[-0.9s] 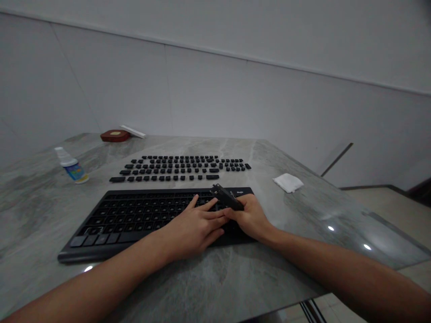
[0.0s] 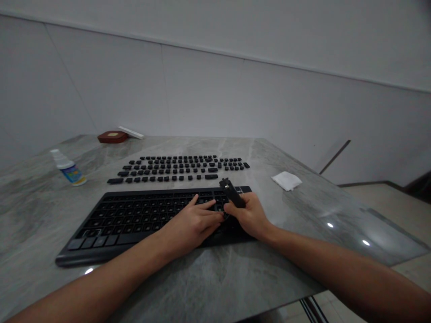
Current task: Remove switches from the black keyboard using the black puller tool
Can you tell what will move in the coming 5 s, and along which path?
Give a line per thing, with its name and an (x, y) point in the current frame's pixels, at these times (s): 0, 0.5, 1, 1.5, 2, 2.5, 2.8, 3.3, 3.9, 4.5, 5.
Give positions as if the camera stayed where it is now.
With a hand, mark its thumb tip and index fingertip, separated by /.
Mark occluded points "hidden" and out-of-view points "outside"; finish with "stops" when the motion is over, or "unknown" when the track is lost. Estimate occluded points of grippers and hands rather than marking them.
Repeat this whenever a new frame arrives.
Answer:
black puller tool: (232, 194) (256, 203) (211, 229) (228, 158) (222, 172) (239, 168) (243, 177) (234, 183) (267, 204) (269, 242) (247, 227)
black keyboard: (165, 222) (165, 222) (165, 222) (165, 222) (165, 222) (165, 222) (165, 222) (153, 226) (159, 225) stops
small black keycap: hidden hidden (211, 208) (216, 195) (219, 184) (222, 175) stops
left hand: (217, 224)/(225, 224) (207, 209)/(209, 190) (208, 214)/(212, 198) (204, 209)/(212, 200) (199, 219)/(213, 213) (205, 239)/(216, 222) (205, 252)/(220, 224) (202, 254)/(220, 229) (206, 257)/(222, 230) stops
right hand: (225, 205)/(240, 215) (235, 188)/(228, 192) (213, 214)/(205, 205) (226, 167)/(225, 167) (225, 177)/(225, 178) (240, 173)/(243, 179) (243, 184)/(247, 193) (235, 190)/(239, 197) (237, 209)/(238, 215) (236, 226)/(243, 230) (233, 221)/(246, 227)

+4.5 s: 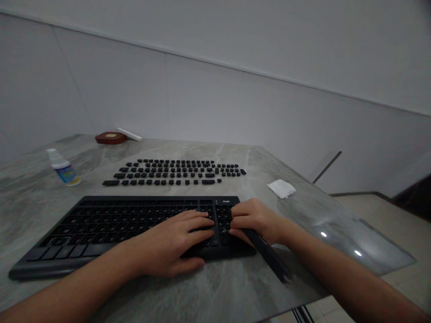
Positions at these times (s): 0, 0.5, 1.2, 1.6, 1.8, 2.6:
black puller tool: (263, 249) (242, 233) (234, 216) (233, 205) (231, 204) (241, 261)
left hand: (201, 263)/(219, 237) (200, 263)/(217, 237) (201, 261)/(212, 236) (210, 276)/(228, 236) (210, 276)/(228, 233) (211, 276)/(229, 231)
right hand: (232, 232)/(238, 236) (228, 227)/(241, 233) (230, 225)/(231, 225) (227, 216)/(221, 219) (224, 216)/(221, 219) (218, 250)/(222, 249)

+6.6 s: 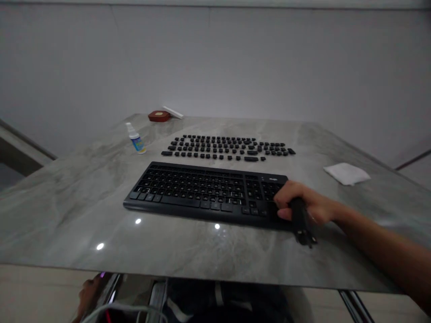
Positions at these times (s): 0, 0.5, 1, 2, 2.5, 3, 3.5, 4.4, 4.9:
black puller tool: (300, 220) (287, 204) (297, 192) (313, 199) (299, 228) (282, 198) (301, 198) (299, 222) (305, 227)
right hand: (279, 216)/(301, 216) (287, 211)/(295, 212) (280, 203)/(300, 205) (288, 200)/(306, 208) (284, 213)/(294, 220) (283, 206)/(292, 213) (286, 203)/(300, 213) (286, 209)/(298, 223) (286, 210)/(300, 226)

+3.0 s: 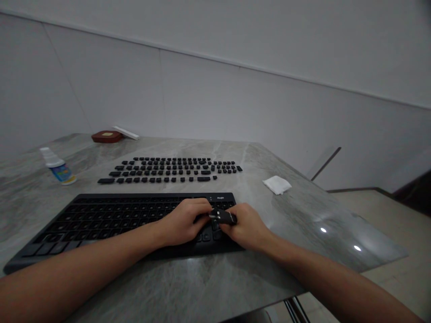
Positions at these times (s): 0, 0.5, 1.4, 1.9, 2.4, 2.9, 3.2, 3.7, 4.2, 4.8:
black puller tool: (224, 217) (237, 215) (234, 239) (239, 244) (243, 231) (244, 214) (245, 213) (252, 208) (233, 217) (231, 211)
small black keycap: hidden hidden hidden hidden hidden (214, 209) (211, 212) (204, 215) (213, 205) (211, 201)
left hand: (209, 219)/(214, 223) (216, 230)/(219, 231) (216, 231)/(219, 233) (218, 231)/(220, 234) (216, 225)/(221, 224) (211, 212)/(215, 208) (209, 207)/(210, 209) (200, 220)/(209, 215) (209, 211)/(211, 214) (205, 213)/(214, 200)
right hand: (226, 225)/(232, 231) (225, 222)/(236, 230) (224, 229)/(234, 241) (224, 230)/(236, 244) (224, 218)/(239, 232) (221, 208)/(234, 227) (220, 208)/(227, 228) (227, 201)/(231, 218) (219, 209)/(215, 205) (220, 198)/(217, 193)

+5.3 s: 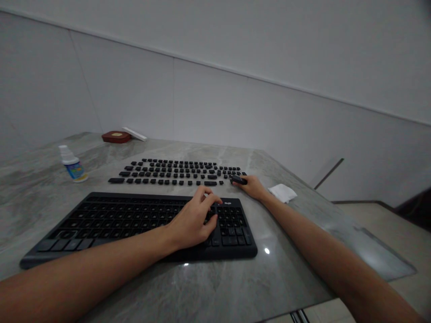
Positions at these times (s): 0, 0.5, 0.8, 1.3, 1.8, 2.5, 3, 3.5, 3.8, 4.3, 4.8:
black puller tool: (238, 180) (236, 181) (236, 181) (269, 180) (261, 211) (259, 216) (258, 219) (258, 219) (259, 220) (258, 217) (260, 226)
left hand: (214, 215)/(222, 206) (214, 219)/(222, 213) (214, 220)/(222, 215) (217, 229)/(224, 232) (217, 232)/(225, 237) (220, 236)/(234, 241) (217, 236)/(237, 239) (218, 238)/(235, 242) (217, 238)/(235, 242) (218, 236)/(235, 240) (217, 236)/(231, 242)
right hand: (234, 184)/(235, 185) (232, 185)/(232, 183) (232, 185)/(232, 184) (253, 179)/(246, 192) (240, 230)/(236, 230) (237, 231)/(233, 228) (236, 229)/(230, 223) (236, 234)/(231, 229) (236, 232)/(230, 227) (235, 226)/(230, 221) (232, 236)/(230, 234)

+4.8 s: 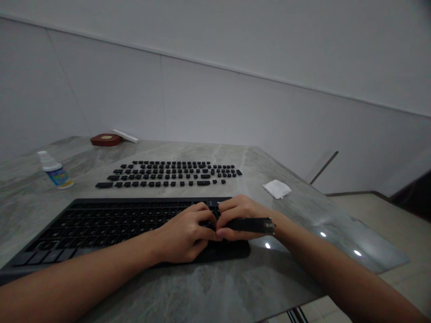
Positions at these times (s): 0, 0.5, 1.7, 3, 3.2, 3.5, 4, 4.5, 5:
black puller tool: (249, 225) (251, 223) (243, 214) (245, 220) (249, 225) (241, 208) (242, 240) (225, 197) (235, 195)
left hand: (207, 237)/(221, 243) (208, 238)/(224, 241) (208, 237)/(220, 246) (208, 238)/(223, 240) (207, 238)/(223, 240) (207, 237)/(223, 240) (208, 238)/(223, 239) (210, 235)/(224, 236) (215, 247)/(232, 235)
right hand: (220, 237)/(219, 235) (222, 230)/(219, 224) (218, 238)/(221, 237) (227, 223)/(236, 224) (227, 229)/(239, 228) (225, 223)/(237, 224) (222, 229)/(234, 228) (211, 206)/(224, 215) (217, 201)/(228, 217)

